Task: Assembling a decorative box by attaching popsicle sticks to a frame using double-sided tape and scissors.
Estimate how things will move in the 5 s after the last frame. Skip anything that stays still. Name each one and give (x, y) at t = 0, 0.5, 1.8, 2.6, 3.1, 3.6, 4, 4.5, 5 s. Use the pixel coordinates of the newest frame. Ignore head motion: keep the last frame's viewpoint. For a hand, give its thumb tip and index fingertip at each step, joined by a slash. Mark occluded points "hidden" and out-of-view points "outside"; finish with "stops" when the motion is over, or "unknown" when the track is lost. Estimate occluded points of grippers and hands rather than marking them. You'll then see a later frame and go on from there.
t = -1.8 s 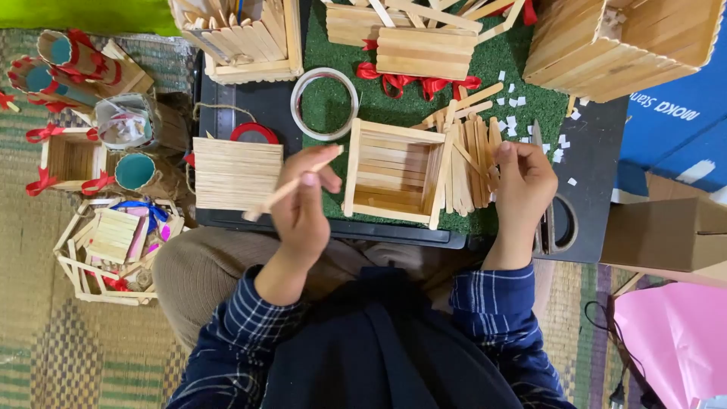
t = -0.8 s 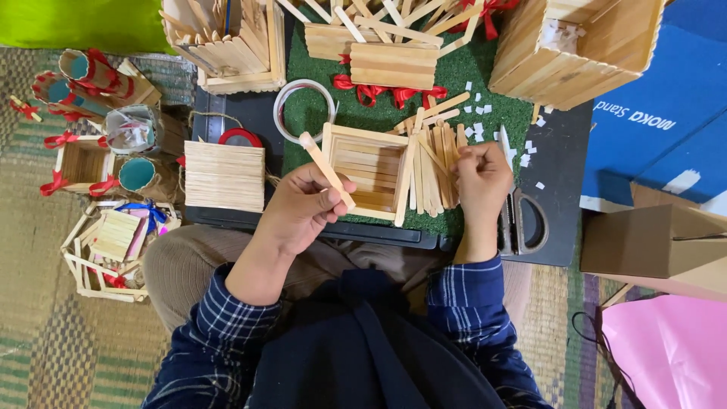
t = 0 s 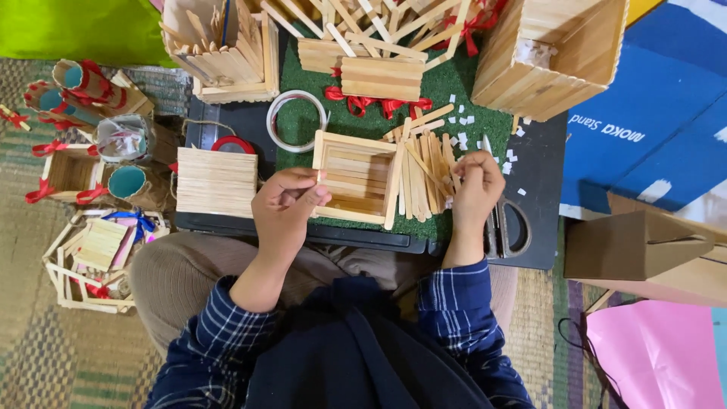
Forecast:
wooden popsicle stick: (319, 180) (288, 163) (297, 149) (288, 144) (285, 140) (284, 135) (282, 134) (300, 130) (360, 169)
left hand: (326, 186)/(315, 182) (287, 153)/(284, 154) (292, 144)/(290, 146) (286, 142)/(283, 142) (285, 141)/(283, 140) (286, 139)/(282, 140) (284, 139)/(279, 139) (299, 141)/(293, 143) (349, 164)/(352, 172)
right hand: (468, 163)/(455, 169) (485, 155)/(462, 182) (493, 151)/(480, 153) (502, 148)/(491, 143) (497, 145)/(500, 145) (498, 145)/(492, 147) (494, 142)/(496, 141) (520, 150)/(521, 131) (380, 171)/(379, 154)

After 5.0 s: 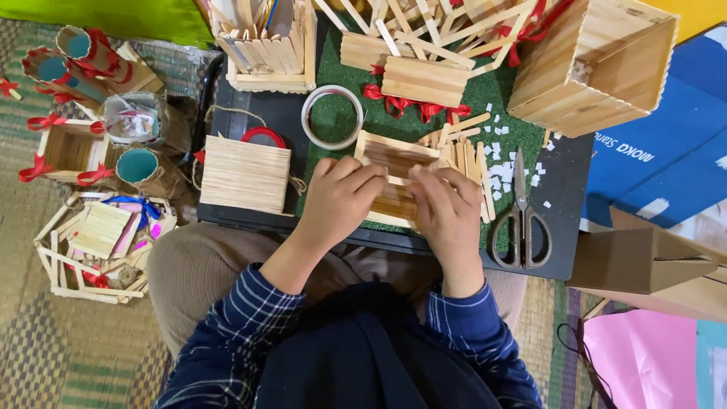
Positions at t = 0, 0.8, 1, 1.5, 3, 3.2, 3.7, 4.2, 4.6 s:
wooden popsicle stick: (395, 180) (389, 140) (388, 142) (389, 143) (409, 145) stops
left hand: (385, 173)/(386, 182) (370, 150)/(368, 130) (370, 151)/(364, 125) (368, 151)/(371, 135) (319, 134)/(328, 119) (332, 142)/(346, 123) (342, 133)/(345, 130) (345, 132)/(345, 130) (347, 130)/(341, 137)
right hand: (411, 181)/(415, 165) (416, 149)/(413, 146) (416, 145)/(410, 144) (416, 144)/(409, 143) (536, 166)/(534, 150) (530, 183)/(531, 169) (496, 185)/(491, 182) (497, 182)/(502, 187) (511, 185)/(512, 188)

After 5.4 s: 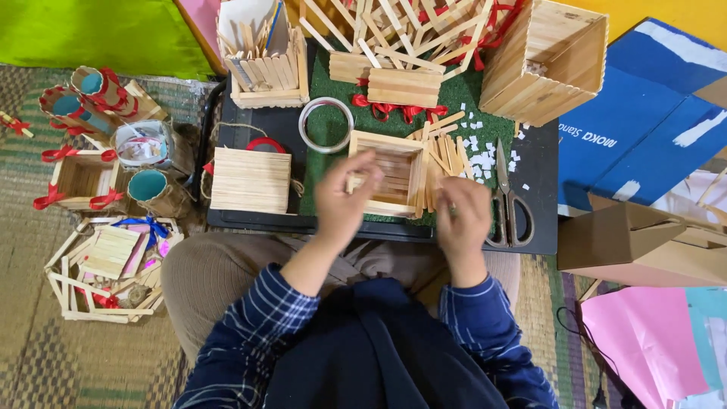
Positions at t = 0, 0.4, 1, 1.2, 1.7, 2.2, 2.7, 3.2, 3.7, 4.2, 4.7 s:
white double-sided tape roll: (326, 125) (326, 125) (326, 125) (329, 123) (371, 158) (367, 169) (356, 174) (321, 144) (351, 164) stops
left hand: (385, 173)/(377, 152) (401, 202)/(413, 181) (346, 154)/(340, 134) (343, 143)/(339, 142) (381, 195)/(376, 188) (390, 203)/(385, 188) (381, 200)/(379, 188) (355, 172)/(346, 161) (366, 197)/(363, 189) (366, 194)/(367, 184) (366, 189)/(367, 181)
right hand: (441, 186)/(439, 182) (414, 204)/(411, 201) (490, 174)/(486, 189) (481, 180)/(495, 152) (480, 176)/(478, 159) (436, 209)/(437, 206) (435, 194)/(441, 194) (420, 199)/(429, 202) (433, 176)/(425, 164) (419, 179)/(419, 179) (422, 179)/(421, 181)

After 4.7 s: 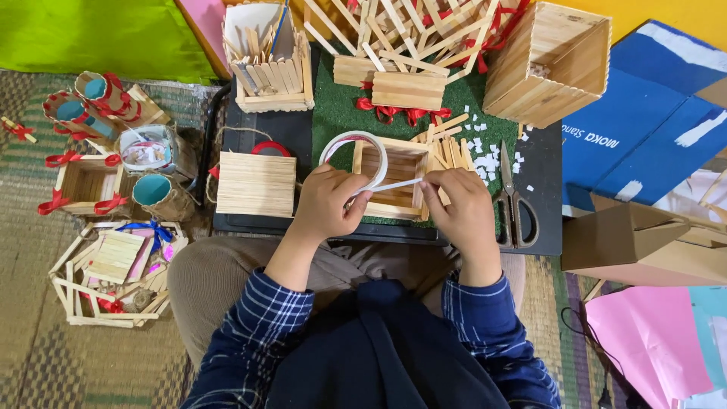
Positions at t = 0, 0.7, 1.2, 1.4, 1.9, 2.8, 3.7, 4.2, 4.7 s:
white double-sided tape roll: (353, 165) (348, 164) (352, 159) (355, 162) (365, 171) (347, 161) (364, 175) (368, 169) (334, 170)
metal scissors: (510, 197) (510, 197) (510, 197) (510, 197) (510, 197) (510, 197) (522, 199) (475, 219) (508, 167)
left hand: (369, 190)/(370, 183) (371, 183)/(362, 176) (378, 184)/(366, 175) (374, 184)/(370, 175) (378, 192)/(383, 185) (354, 175)/(361, 172) (368, 183)/(374, 182) (366, 177)/(373, 175) (343, 164)/(349, 165)
right hand: (425, 180)/(424, 182) (472, 170)/(487, 138) (478, 165)/(481, 154) (490, 165)/(486, 155) (425, 170)/(420, 161) (519, 192)/(539, 169) (514, 216)/(528, 213) (467, 250)/(445, 242) (481, 196)/(474, 166)

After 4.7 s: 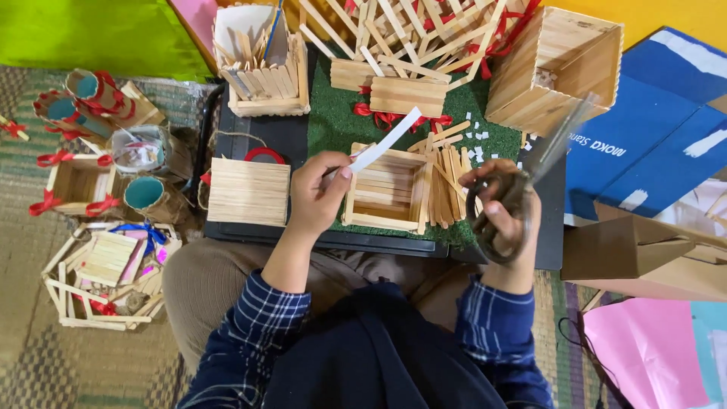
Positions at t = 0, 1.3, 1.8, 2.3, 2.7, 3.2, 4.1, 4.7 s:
white double-sided tape roll: (338, 175) (357, 167) (343, 163) (340, 167) (340, 164) (318, 150) (363, 167) (365, 168)
metal scissors: (523, 184) (447, 205) (463, 190) (415, 203) (407, 208) (400, 221) (446, 215) (447, 214)
left hand: (348, 168)/(354, 169) (353, 178)/(362, 181) (343, 167)/(347, 161) (352, 172)/(311, 116) (360, 178)/(334, 126) (338, 162)/(314, 122) (359, 197)/(373, 196) (365, 193)/(376, 196)
right hand: (492, 206)/(486, 171) (455, 255)/(433, 217) (453, 230)/(447, 201) (399, 239)/(432, 208) (402, 237)/(427, 209) (390, 260)/(420, 222) (451, 272)/(434, 225) (457, 273)/(435, 225)

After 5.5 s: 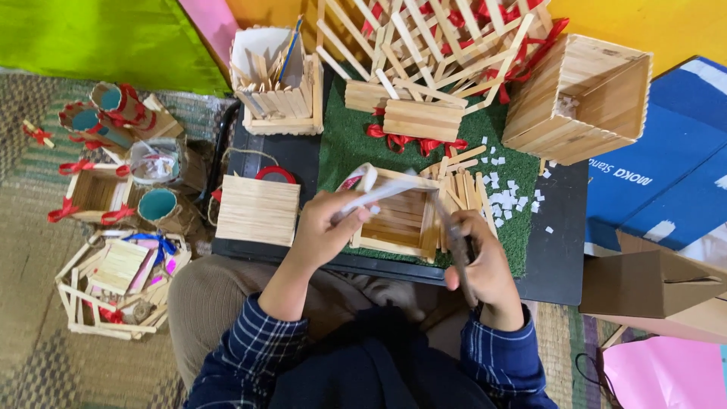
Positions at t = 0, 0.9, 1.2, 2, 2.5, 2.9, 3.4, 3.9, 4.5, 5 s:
white double-sided tape roll: (354, 187) (338, 186) (339, 182) (344, 173) (350, 172) (356, 177) (334, 172) (333, 177) (340, 178) (355, 194)
metal scissors: (456, 240) (406, 243) (406, 245) (437, 238) (439, 239) (443, 241) (462, 216) (411, 244) (412, 260) (419, 269)
left hand: (369, 212)/(378, 207) (360, 208)/(355, 170) (358, 207)/(355, 167) (343, 187)/(362, 197) (349, 200)/(367, 211) (358, 205)/(371, 211) (341, 185)/(357, 184) (357, 200)/(345, 158) (369, 226)/(364, 182) (370, 248)/(373, 218)
right hand: (442, 290)/(450, 243) (406, 272)/(428, 243) (401, 277)/(426, 247) (423, 296)/(444, 247) (437, 298)/(442, 247) (437, 299)/(446, 248) (435, 267)/(465, 229) (414, 278)/(434, 246) (405, 305)/(436, 262) (422, 320)/(445, 268)

